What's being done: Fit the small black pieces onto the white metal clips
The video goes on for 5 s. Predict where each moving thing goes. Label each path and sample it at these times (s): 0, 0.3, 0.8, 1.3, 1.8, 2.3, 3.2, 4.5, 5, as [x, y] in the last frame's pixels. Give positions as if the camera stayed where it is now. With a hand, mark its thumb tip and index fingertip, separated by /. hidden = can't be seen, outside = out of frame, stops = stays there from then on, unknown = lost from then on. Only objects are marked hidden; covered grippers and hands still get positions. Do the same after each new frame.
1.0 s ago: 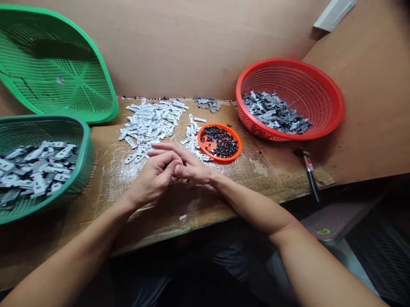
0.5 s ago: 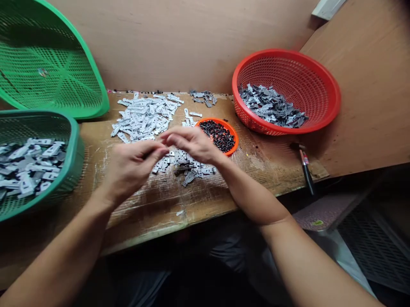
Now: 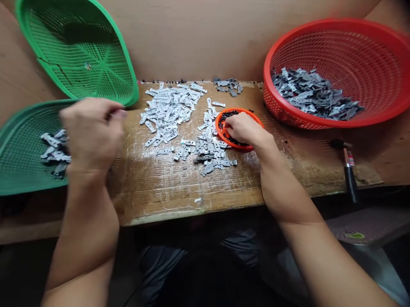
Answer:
dark grey metal plate: hidden hidden [186, 149] [182, 146] [178, 140] [180, 142] [183, 147] [167, 137] [168, 137]
left hand: [124, 115]/[129, 111] [182, 159]/[169, 163] [185, 149]/[175, 152] [184, 141]/[175, 147] [181, 141]/[172, 143] [181, 142]/[173, 142] [183, 140]/[175, 142] [169, 133]/[159, 133] [170, 133]/[159, 133]
right hand: [228, 128]/[227, 133] [227, 120]/[228, 126] [191, 151]/[191, 153] [186, 151]/[189, 153] [227, 128]/[228, 131] [226, 130]/[224, 133] [196, 135]/[200, 134] [204, 114]/[202, 119] [214, 110]/[207, 110]

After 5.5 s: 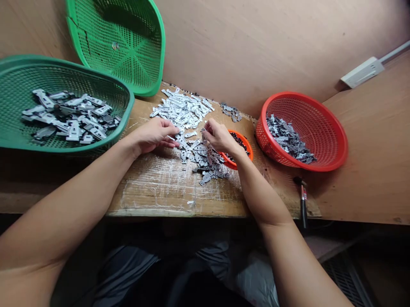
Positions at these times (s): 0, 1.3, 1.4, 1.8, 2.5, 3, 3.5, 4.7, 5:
dark grey metal plate: [181, 137] [184, 137] [186, 138] [190, 141] [191, 144] hidden hidden hidden hidden
white metal clip: hidden [205, 150] [203, 143] [194, 139] [194, 141] [194, 141] [195, 142] [201, 139] [200, 141]
left hand: [186, 134]/[176, 133] [189, 133]/[178, 133] [190, 133]/[179, 133] [194, 135]/[186, 136] [194, 137]/[187, 138] [197, 142]/[181, 137] [194, 144]/[194, 144] [201, 147]/[196, 143] [202, 145]/[196, 146]
right hand: [205, 134]/[204, 133] [207, 146]/[209, 149] [203, 144]/[207, 147] [197, 141]/[200, 144] [194, 141]/[202, 144] [190, 142]/[198, 147] [191, 145]/[200, 151] [196, 145]/[195, 137] [194, 148]/[196, 138]

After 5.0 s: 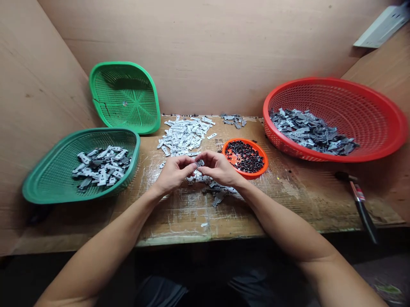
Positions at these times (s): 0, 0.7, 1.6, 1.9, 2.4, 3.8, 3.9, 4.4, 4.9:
dark grey metal plate: hidden hidden hidden hidden [201, 174] [194, 164] stops
left hand: [201, 167]/[197, 167] [203, 171]/[198, 177] [151, 141]/[151, 142] [195, 176]/[193, 179] [199, 172]/[196, 174] [196, 162]/[188, 164] stops
right hand: [194, 171]/[196, 160] [196, 163]/[207, 171] [233, 157]/[232, 160] [234, 160]/[233, 163] [236, 162]/[235, 162] [235, 156]/[233, 158] [234, 156]/[233, 157] [196, 175]/[202, 174] [195, 172]/[204, 172]

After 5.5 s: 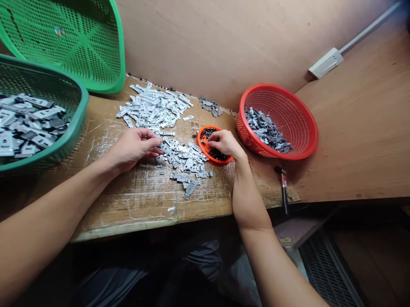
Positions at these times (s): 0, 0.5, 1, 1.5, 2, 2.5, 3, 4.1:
dark grey metal plate: [165, 146] [165, 147] [168, 150] [167, 153] [154, 140] [155, 142] [159, 148] [160, 143]
white metal clip: hidden hidden hidden hidden hidden [175, 142] [163, 145] [162, 140]
left hand: [167, 142]/[158, 143] [168, 144]/[159, 144] [170, 149]/[163, 150] [172, 151]/[165, 153] [156, 136]/[146, 136] [158, 138]/[148, 137] [161, 142]/[154, 143] [159, 135]/[154, 138]
right hand: [209, 144]/[208, 145] [211, 143]/[208, 143] [175, 149]/[179, 149] [160, 153]/[171, 154] [171, 151]/[174, 153] [178, 140]/[175, 144] [169, 150]/[164, 154] [170, 147]/[163, 148]

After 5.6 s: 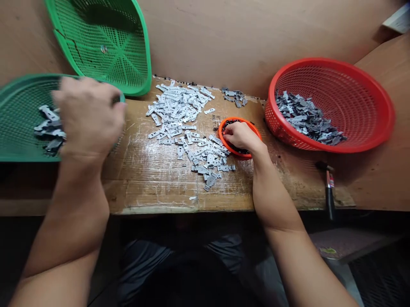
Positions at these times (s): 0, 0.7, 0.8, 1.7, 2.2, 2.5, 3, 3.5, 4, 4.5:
dark grey metal plate: hidden hidden [193, 146] [194, 144] [196, 149] [196, 149] [191, 142] [188, 143] [187, 139] [187, 139]
left hand: [144, 112]/[145, 111] [191, 150]/[187, 141] [196, 151]/[191, 140] [195, 140]/[188, 140] [196, 143]/[189, 143] [198, 144]/[189, 144] [191, 138]/[183, 136] [190, 137]/[182, 138] [186, 134]/[178, 135] [187, 135]/[179, 138]
right hand: [227, 137]/[225, 140] [203, 145]/[207, 150] [196, 148]/[202, 154] [199, 141]/[201, 143] [197, 147]/[198, 149] [196, 145]/[197, 147] [233, 136]/[232, 137] [217, 138]/[218, 138] [188, 145]/[195, 146] [192, 146]/[196, 147]

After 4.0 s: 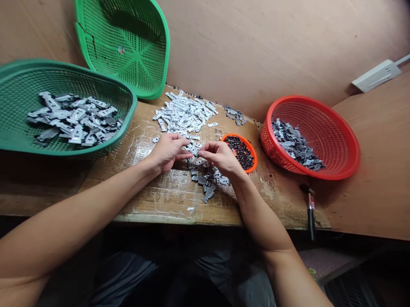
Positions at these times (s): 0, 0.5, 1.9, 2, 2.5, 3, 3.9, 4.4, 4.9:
right hand: [195, 154]/[200, 156] [197, 156]/[200, 157] [195, 150]/[197, 154] [195, 150]/[196, 153] [195, 151]/[196, 155] [192, 150]/[193, 156] [195, 141]/[197, 151] [191, 147]/[200, 156] [190, 152]/[195, 157]

